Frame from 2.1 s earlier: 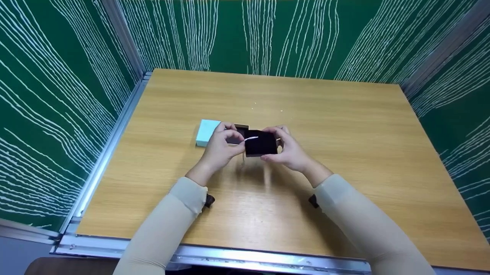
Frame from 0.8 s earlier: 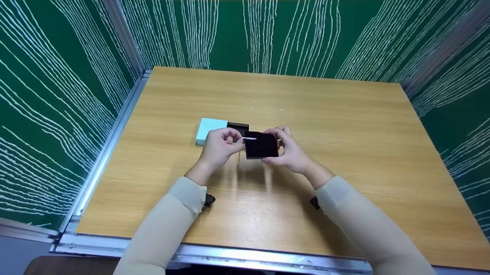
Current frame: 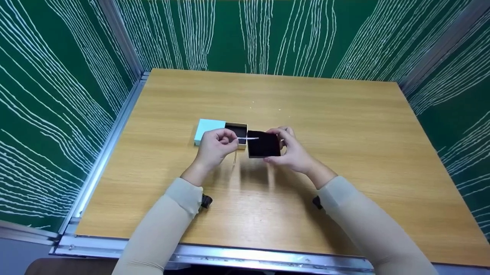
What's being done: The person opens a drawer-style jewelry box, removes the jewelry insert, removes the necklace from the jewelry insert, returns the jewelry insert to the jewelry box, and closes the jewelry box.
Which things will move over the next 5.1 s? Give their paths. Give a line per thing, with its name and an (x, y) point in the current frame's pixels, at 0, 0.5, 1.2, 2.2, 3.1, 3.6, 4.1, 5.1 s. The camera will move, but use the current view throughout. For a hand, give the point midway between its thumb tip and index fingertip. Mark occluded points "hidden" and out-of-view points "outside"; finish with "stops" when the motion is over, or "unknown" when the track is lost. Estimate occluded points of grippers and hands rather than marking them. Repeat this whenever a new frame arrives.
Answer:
light blue drawer-style jewelry box: (213, 127) (213, 127) (213, 127) (213, 127) (213, 127) (213, 127) (213, 127) (204, 134)
silver necklace: (239, 139) (235, 139) (229, 140) (215, 148) (215, 154) (215, 158) stops
left hand: (248, 141) (243, 140) (235, 141) (224, 137) (223, 144) (224, 150) (224, 154) (208, 136)

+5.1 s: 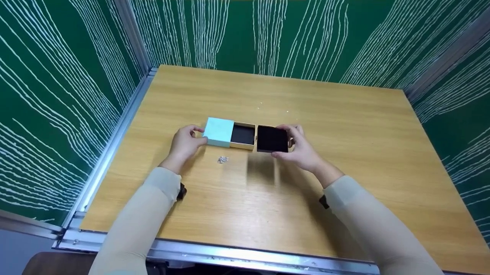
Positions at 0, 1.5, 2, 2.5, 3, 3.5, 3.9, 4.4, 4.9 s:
black square jewelry insert: (272, 139) (256, 133) (255, 133) (251, 134) (248, 134) (248, 134) (247, 133) (243, 133) (242, 134)
right hand: (284, 140) (268, 133) (266, 133) (263, 133) (261, 133) (269, 132) (266, 132) (262, 132) (260, 132)

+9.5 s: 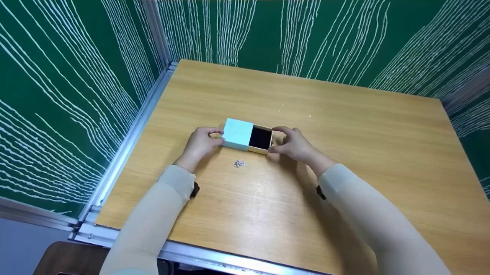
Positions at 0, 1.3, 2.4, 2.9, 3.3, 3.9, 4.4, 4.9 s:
right hand: (280, 137) (274, 136) (268, 134) stops

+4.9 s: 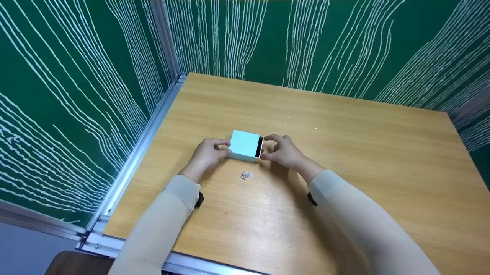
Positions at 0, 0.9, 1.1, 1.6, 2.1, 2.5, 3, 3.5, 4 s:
right hand: (272, 146) (268, 145) (268, 145) (267, 145) (267, 145) (267, 145) (283, 149) (322, 165) (328, 170)

